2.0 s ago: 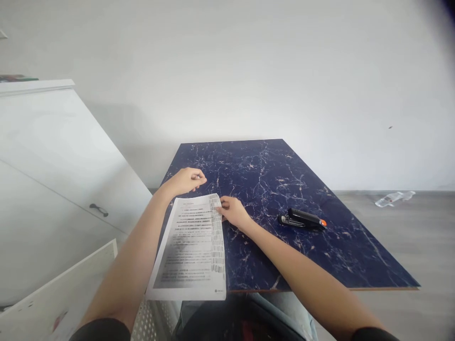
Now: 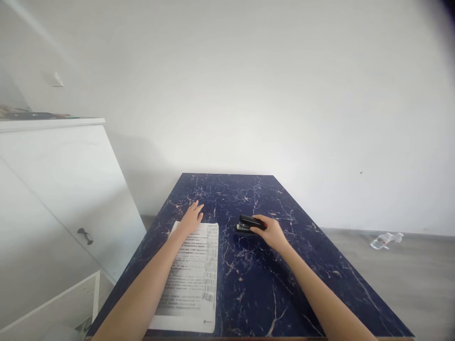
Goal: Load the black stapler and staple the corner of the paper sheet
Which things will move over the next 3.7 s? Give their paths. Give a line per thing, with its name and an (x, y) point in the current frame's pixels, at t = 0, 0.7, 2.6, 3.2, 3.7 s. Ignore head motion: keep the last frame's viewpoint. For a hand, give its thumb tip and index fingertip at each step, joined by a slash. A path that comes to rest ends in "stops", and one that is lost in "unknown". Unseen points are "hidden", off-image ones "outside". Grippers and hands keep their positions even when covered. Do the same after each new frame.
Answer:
black stapler: (250, 225) (243, 223) (242, 224) stops
left hand: (202, 212)/(204, 205) (199, 212)/(200, 205) (218, 217)/(219, 219) (230, 226)/(230, 223) (224, 227)/(225, 224)
right hand: (253, 227)/(252, 219) (250, 219)/(248, 215) stops

